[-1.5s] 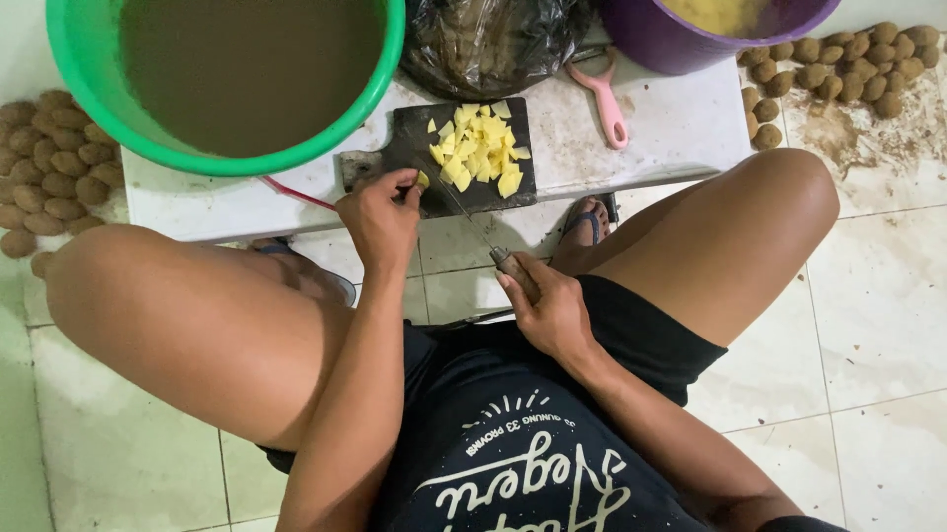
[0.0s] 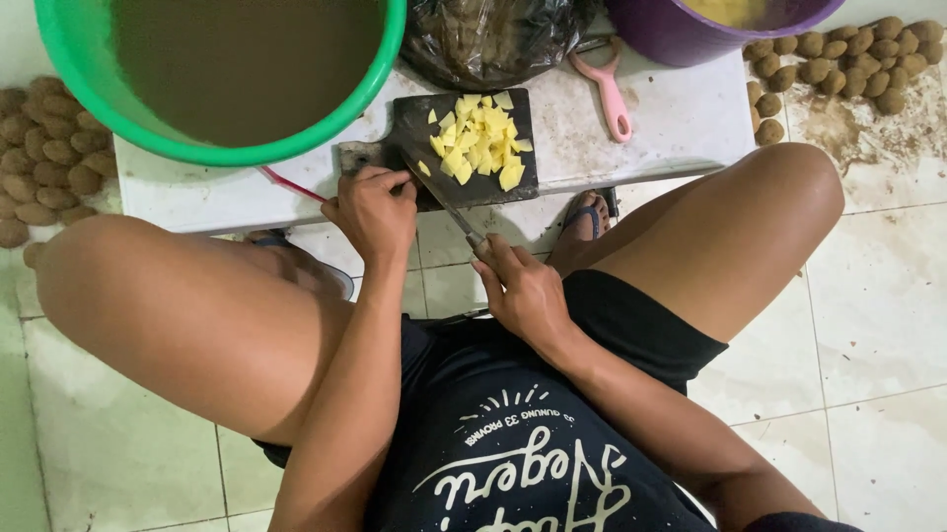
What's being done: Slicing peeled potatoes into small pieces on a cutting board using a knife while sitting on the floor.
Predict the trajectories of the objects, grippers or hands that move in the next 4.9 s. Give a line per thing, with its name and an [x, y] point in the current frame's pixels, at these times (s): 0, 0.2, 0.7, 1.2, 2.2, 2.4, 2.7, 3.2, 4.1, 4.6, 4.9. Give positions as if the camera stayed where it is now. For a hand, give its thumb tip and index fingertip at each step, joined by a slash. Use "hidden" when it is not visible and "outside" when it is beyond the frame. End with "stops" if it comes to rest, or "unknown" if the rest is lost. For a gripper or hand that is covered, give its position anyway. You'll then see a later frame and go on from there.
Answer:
wooden-handled knife: [456, 219] [449, 206] [480, 241] [476, 241] [468, 225] [464, 218] [477, 230] [493, 237] [468, 227] [478, 234] [483, 237]
small potato slice: [411, 176] [413, 176] [418, 170] [420, 170] [413, 162] [406, 153] [418, 170] [419, 169] [408, 162] [417, 172] [420, 171]
right hand: [477, 262]/[487, 234] [470, 252]/[483, 223] [500, 285]/[513, 259] [497, 288]/[509, 261] [489, 270]/[498, 242] [485, 261]/[494, 232] [496, 272]/[505, 244] [512, 284]/[524, 261] [489, 272]/[498, 241] [495, 276]/[504, 247] [504, 283]/[515, 261]

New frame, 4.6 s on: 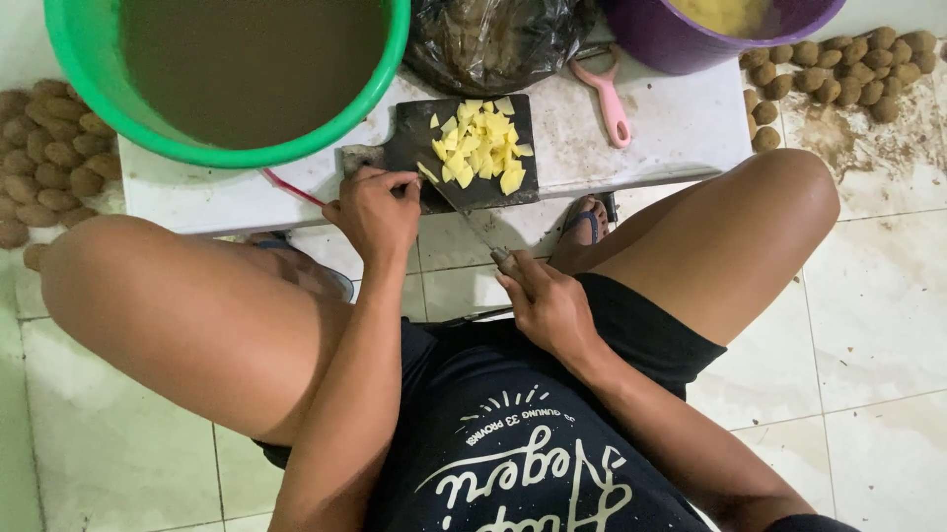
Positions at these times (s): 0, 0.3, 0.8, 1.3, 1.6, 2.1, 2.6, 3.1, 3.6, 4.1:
small potato slice: [420, 174] [423, 174] [427, 175] [429, 169] [429, 168] [425, 165] [425, 161] [424, 167] [420, 155] hidden

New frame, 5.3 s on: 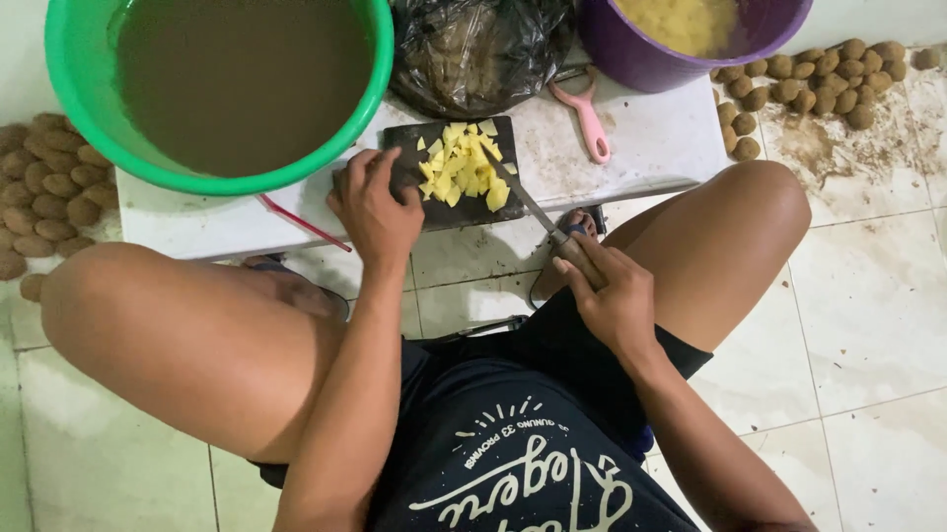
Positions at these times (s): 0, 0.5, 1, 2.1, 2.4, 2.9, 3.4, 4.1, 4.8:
wooden-handled knife: [542, 217] [551, 213] [565, 218] [687, 126] [726, 71] [658, 66] [667, 48] [679, 61] [674, 51]
black cutting board: [451, 173] [455, 179] [463, 192] [522, 82] [613, 17] [637, 9] [621, 17] [614, 6] [615, 8]
pile of chopped potato pieces: [463, 166] [468, 169] [481, 176] [547, 52] outside outside outside outside outside
left hand: [409, 184]/[400, 152] [393, 221]/[389, 157] [403, 237]/[398, 163] [477, 172]/[449, 169] [568, 93]/[537, 86] [593, 53]/[554, 44] [575, 49]/[549, 22] [573, 43]/[551, 6] [570, 41]/[545, 7]
right hand: [560, 266]/[573, 235] [563, 257]/[577, 234] [579, 262]/[591, 243] [694, 189]/[708, 172] [738, 132]/[752, 109] [685, 125]/[705, 90] [671, 105]/[693, 71] [695, 122]/[702, 96] [691, 112]/[711, 76]

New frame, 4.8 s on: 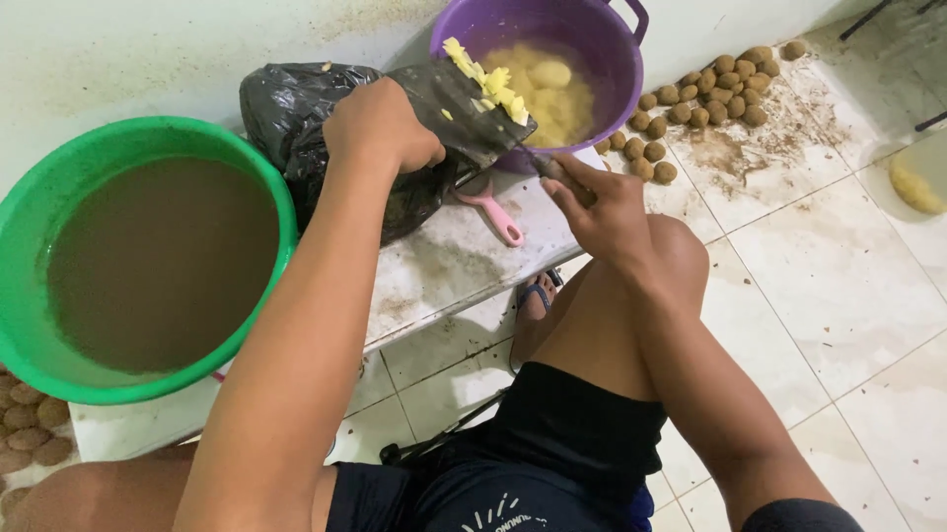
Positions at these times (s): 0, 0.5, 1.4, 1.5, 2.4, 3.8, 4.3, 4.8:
wooden-handled knife: [512, 142] [521, 123] [554, 147] [543, 166] [551, 140] [538, 156] [575, 107] [573, 192]
black cutting board: [456, 114] [452, 111] [459, 108] [458, 108] [456, 109] [457, 104] [450, 121] [437, 133]
pile of chopped potato pieces: [491, 84] [504, 88] [531, 87] stops
left hand: [425, 157]/[393, 135] [426, 155]/[392, 133] [425, 155]/[393, 131] [425, 154]/[390, 132] [423, 155]/[389, 133] [421, 156]/[390, 138] [426, 182]/[380, 165] [422, 213]/[360, 181]
right hand: [550, 187]/[554, 151] [548, 160]/[557, 131] [585, 188]/[598, 161] [579, 203]/[587, 171] [578, 179]/[594, 157] [572, 196]/[589, 178] [597, 146]/[596, 134] [604, 215]/[573, 232]

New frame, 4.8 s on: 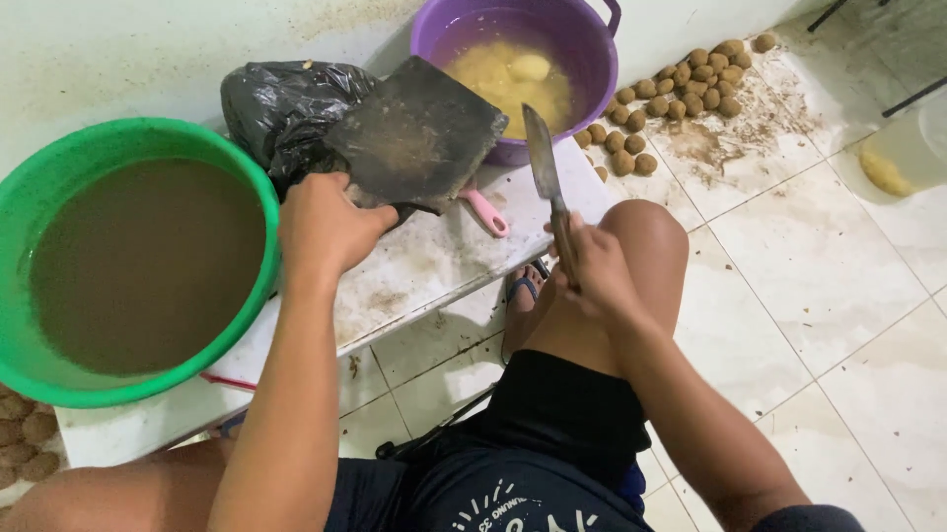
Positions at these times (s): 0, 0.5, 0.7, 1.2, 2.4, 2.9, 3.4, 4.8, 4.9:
wooden-handled knife: [552, 189] [527, 225] [502, 226] [397, 273] [394, 263] [407, 268] stops
black cutting board: [416, 136] [363, 216] [370, 274] [378, 302] [375, 283] [383, 287] stops
whole peeled potato: [528, 66] [528, 66] [528, 66] [528, 66] [528, 66] [528, 66] hidden [493, 22] [502, 42]
left hand: [404, 212]/[341, 184] [331, 312]/[301, 298] [341, 363]/[315, 337] [340, 374]/[305, 339] [334, 342]/[287, 302] [357, 390]/[353, 350] [357, 379]/[358, 346] [374, 374]/[370, 340] [369, 373]/[368, 337]
right hand: [581, 209]/[552, 227] [544, 279]/[563, 249] [523, 278]/[540, 244] [441, 283]/[436, 263] [439, 270]/[432, 248] [554, 29]/[539, 30] [538, 44]/[539, 47] [497, 55]/outside [495, 69]/[506, 20]

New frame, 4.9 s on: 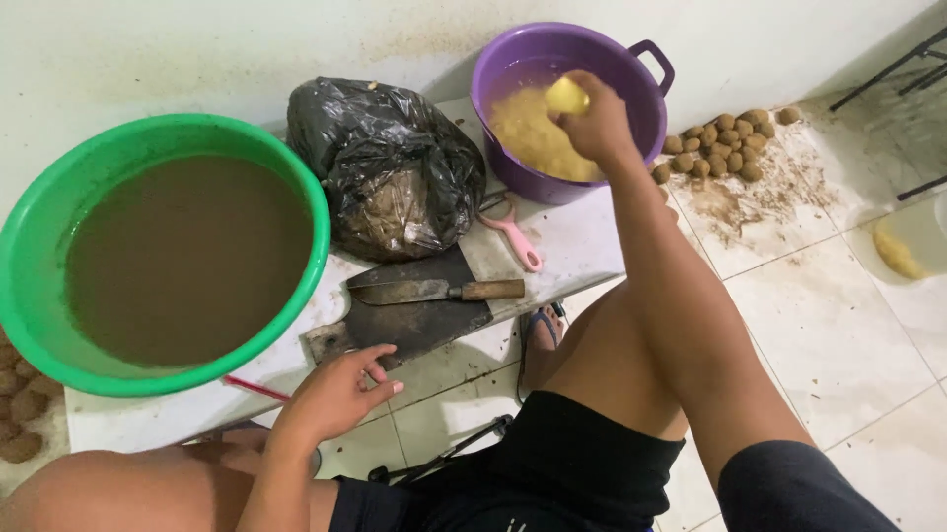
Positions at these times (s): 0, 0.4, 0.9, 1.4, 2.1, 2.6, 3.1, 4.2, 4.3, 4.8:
wooden-handled knife: [440, 291] [440, 291] [440, 291] [440, 291] [440, 291] [440, 291] [440, 291] [440, 291] [440, 291] [424, 279]
whole peeled potato: [567, 96] [571, 102] [554, 107] [543, 117] [558, 116] [553, 119] [543, 114] [404, 287] [393, 307] [374, 316]
left hand: [392, 391]/[393, 355] [393, 390]/[393, 354] [394, 383]/[394, 349] [398, 378]/[396, 347] [395, 377]/[393, 345] [393, 376]/[391, 345] [385, 368]/[387, 340] [399, 342]/[358, 279] [403, 344]/[374, 283] [377, 338]/[373, 295]
right hand: [555, 119]/[572, 77] [559, 132]/[567, 84] [553, 130]/[558, 88] [532, 141]/[541, 101] [566, 137]/[563, 103] [538, 137]/[555, 108] [536, 130]/[555, 98] [415, 300]/[405, 262] [399, 316]/[394, 284] [468, 290]/[463, 263]

